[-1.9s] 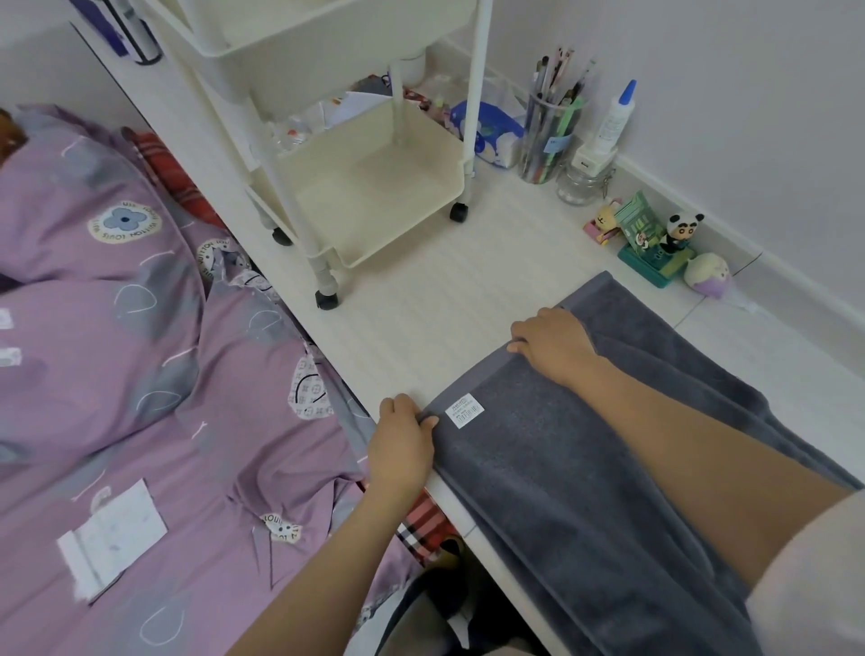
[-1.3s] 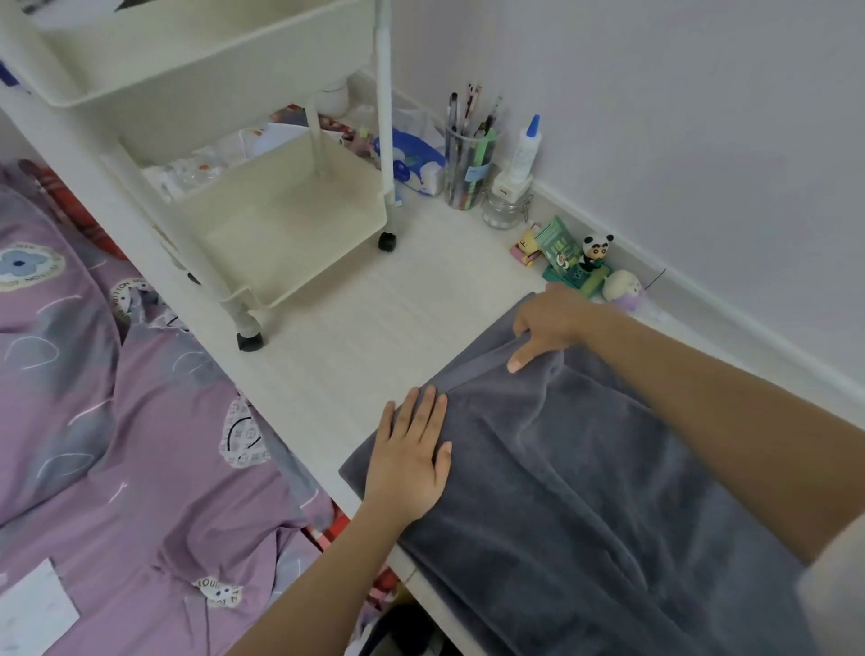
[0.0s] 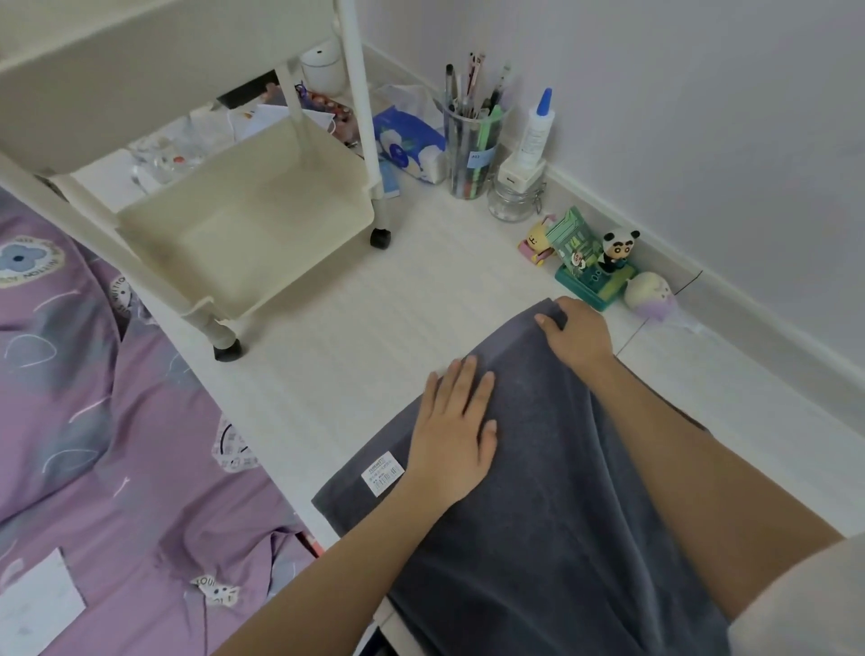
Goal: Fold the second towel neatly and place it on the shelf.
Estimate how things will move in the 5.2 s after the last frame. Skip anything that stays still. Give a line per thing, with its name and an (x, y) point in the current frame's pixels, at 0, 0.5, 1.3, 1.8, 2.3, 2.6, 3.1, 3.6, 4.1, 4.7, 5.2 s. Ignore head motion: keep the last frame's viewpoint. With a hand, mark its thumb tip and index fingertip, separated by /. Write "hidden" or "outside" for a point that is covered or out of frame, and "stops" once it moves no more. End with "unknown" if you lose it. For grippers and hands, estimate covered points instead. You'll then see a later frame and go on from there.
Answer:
dark gray towel: (554, 534) (553, 535) (594, 548) (597, 553) (600, 571) (620, 570) (625, 575) (636, 593) (695, 581) (682, 589) (666, 579)
left hand: (486, 423)/(478, 383) (500, 419)/(484, 383) (565, 369)/(553, 325) (562, 365)/(549, 323) (618, 398)/(611, 350) (682, 463)/(680, 411) (668, 452)/(675, 405) (739, 567)/(749, 505) outside outside outside/(592, 602)
right hand: (541, 312)/(553, 321) (544, 297)/(554, 299) (616, 371)/(621, 395) (686, 409)/(693, 435) (745, 462)/(745, 492) (814, 542)/(816, 557) outside (826, 626)/(832, 579) outside outside outside

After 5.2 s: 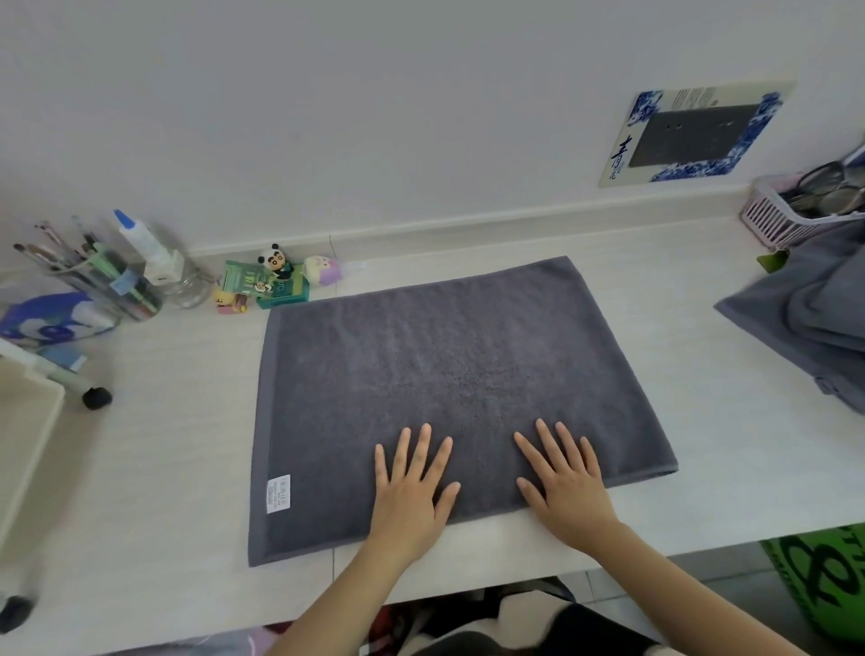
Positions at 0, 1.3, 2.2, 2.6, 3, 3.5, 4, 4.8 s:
dark gray towel: (446, 392) (480, 374) (524, 363) (536, 363) (562, 415) (565, 400) (564, 391) (565, 389)
left hand: (448, 477)/(438, 446) (418, 471)/(422, 451) (487, 517)/(498, 482) (470, 478)/(460, 471) (475, 454)/(460, 457) (509, 375)/(493, 375) (514, 349)/(501, 352) (514, 352)/(499, 355)
right hand: (524, 469)/(527, 445) (479, 483)/(482, 447) (508, 504)/(509, 497) (534, 476)/(536, 481) (589, 495)/(603, 513) (589, 410)/(609, 417) (604, 393)/(614, 400) (636, 385)/(641, 398)

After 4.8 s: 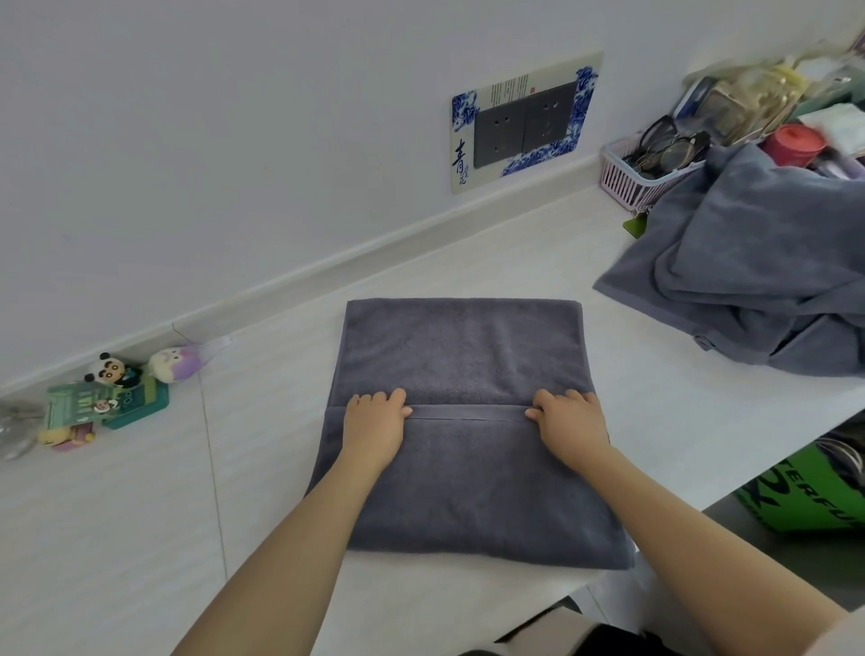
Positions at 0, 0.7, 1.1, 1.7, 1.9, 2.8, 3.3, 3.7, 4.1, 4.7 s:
dark gray towel: (466, 422) (464, 420) (461, 425) (461, 429) (459, 431) (452, 502) (449, 441) (453, 431) (453, 432) (372, 316)
left hand: (405, 399)/(394, 403) (474, 474)/(467, 432) (398, 468)/(390, 434) (408, 569)/(413, 529) (411, 565)/(415, 528) (411, 592)/(402, 590) (386, 390)/(376, 398) (407, 375)/(392, 377) (409, 372)/(386, 388) (306, 297)/(301, 334)
right hand: (532, 399)/(542, 409) (495, 462)/(490, 431) (523, 464)/(528, 426) (507, 565)/(502, 526) (505, 554)/(503, 527) (518, 557)/(528, 558) (470, 367)/(482, 375) (457, 369)/(472, 358) (460, 362)/(477, 363) (413, 298)/(430, 292)

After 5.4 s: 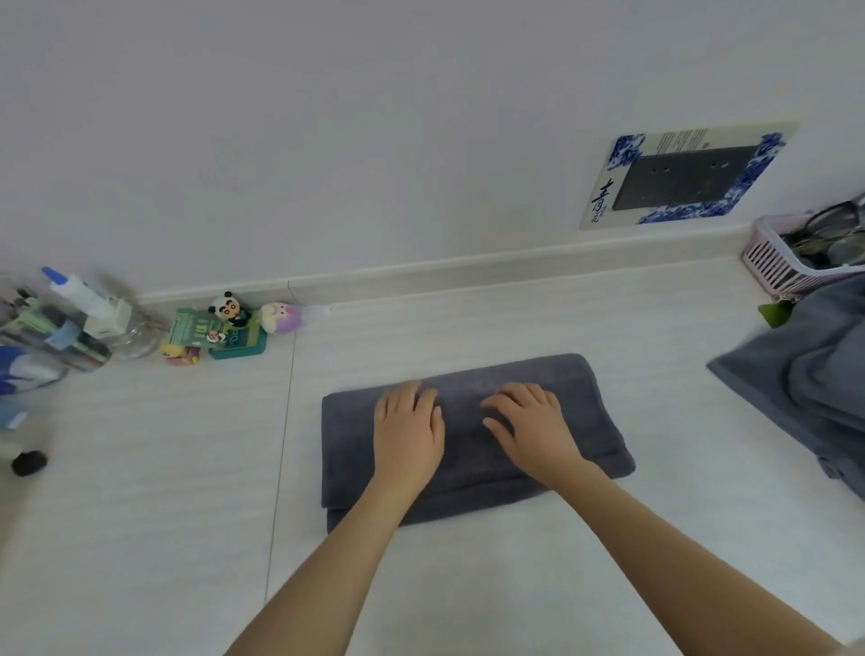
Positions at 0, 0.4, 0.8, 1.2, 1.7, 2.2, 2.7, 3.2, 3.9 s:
dark gray towel: (466, 440) (468, 449) (474, 448) (473, 448) (520, 434) (543, 414) (566, 422) (565, 419) (541, 428)
left hand: (436, 404)/(432, 393) (452, 431)/(434, 401) (364, 445)/(328, 433) (363, 423)/(359, 436) (489, 364)/(454, 364) (619, 394)/(581, 380) (590, 377)/(608, 400) (573, 396)/(549, 364) (523, 413)/(487, 415)
right hand: (486, 416)/(487, 407) (473, 417)/(475, 399) (458, 443)/(452, 408) (466, 419)/(464, 402) (569, 397)/(548, 396) (650, 408)/(599, 408) (616, 413)/(604, 410) (608, 415)/(621, 370) (573, 422)/(599, 418)

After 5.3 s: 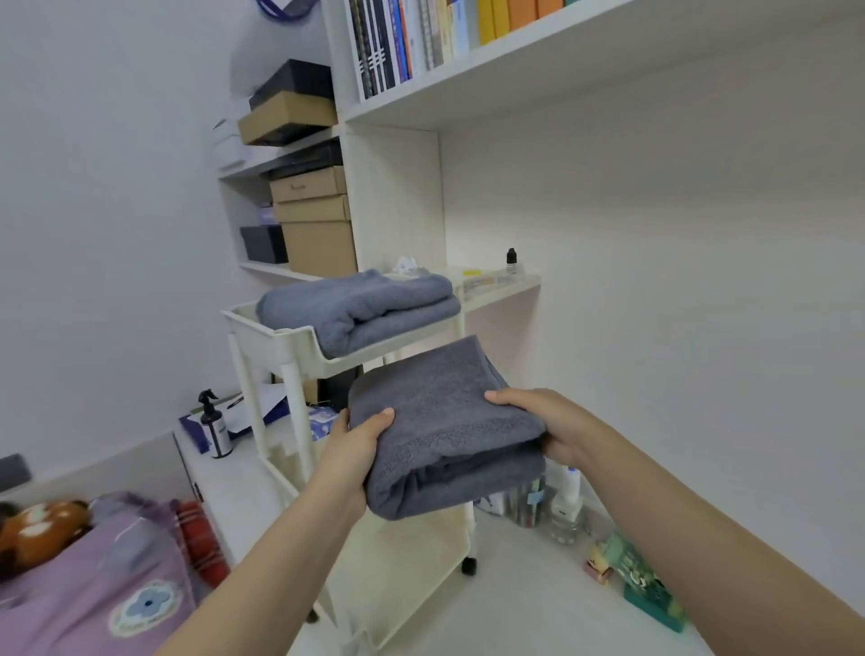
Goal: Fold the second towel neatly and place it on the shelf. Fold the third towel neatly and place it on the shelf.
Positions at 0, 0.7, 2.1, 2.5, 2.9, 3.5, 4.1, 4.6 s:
dark gray towel: (443, 426) (366, 418) hidden hidden hidden hidden hidden hidden
left hand: (395, 405)/(376, 400) (337, 417)/(294, 423) outside unknown
right hand: (482, 393)/(476, 409) (400, 399)/(394, 385) outside unknown

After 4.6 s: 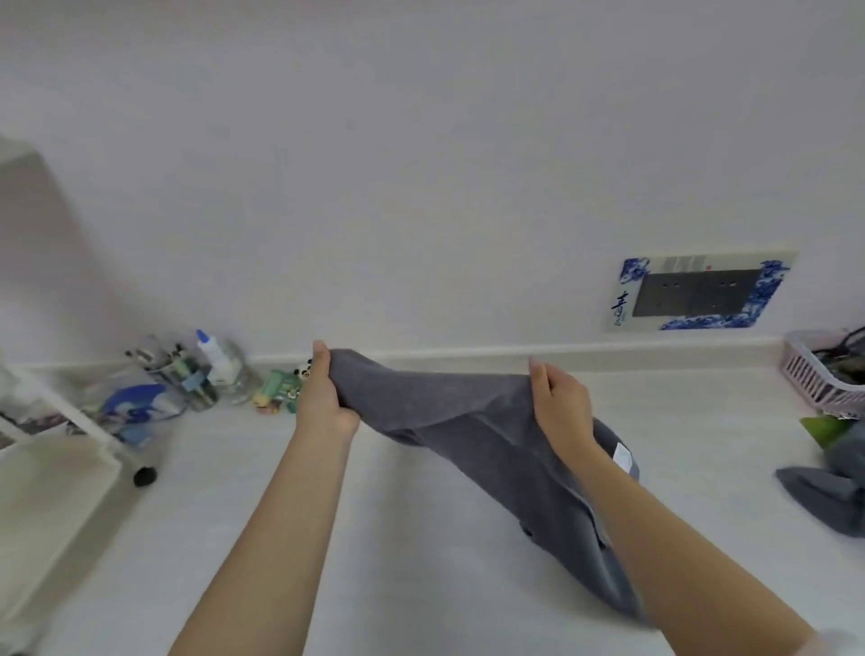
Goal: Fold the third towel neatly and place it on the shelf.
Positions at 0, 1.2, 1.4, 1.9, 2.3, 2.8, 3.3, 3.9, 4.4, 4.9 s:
dark gray towel: (493, 440) (461, 496) (461, 534) (462, 510) (471, 507) (498, 509) (515, 501) (506, 507) (553, 514) (529, 505)
left hand: (327, 338)/(359, 356) (442, 498)/(431, 499) (427, 488)/(414, 511) (428, 506)/(411, 476) (454, 505)/(450, 479) (390, 504)/(373, 490) (326, 512)/(299, 512) (339, 420)/(343, 424) (420, 489)/(417, 487) (407, 536)/(401, 556)
right hand: (536, 359)/(534, 399) (532, 469)/(534, 488) (526, 462)/(534, 482) (516, 440)/(524, 428) (507, 450)/(516, 432) (506, 479)/(516, 485) (393, 507)/(395, 480) (438, 453)/(431, 445) (483, 443)/(472, 436) (402, 490)/(401, 465)

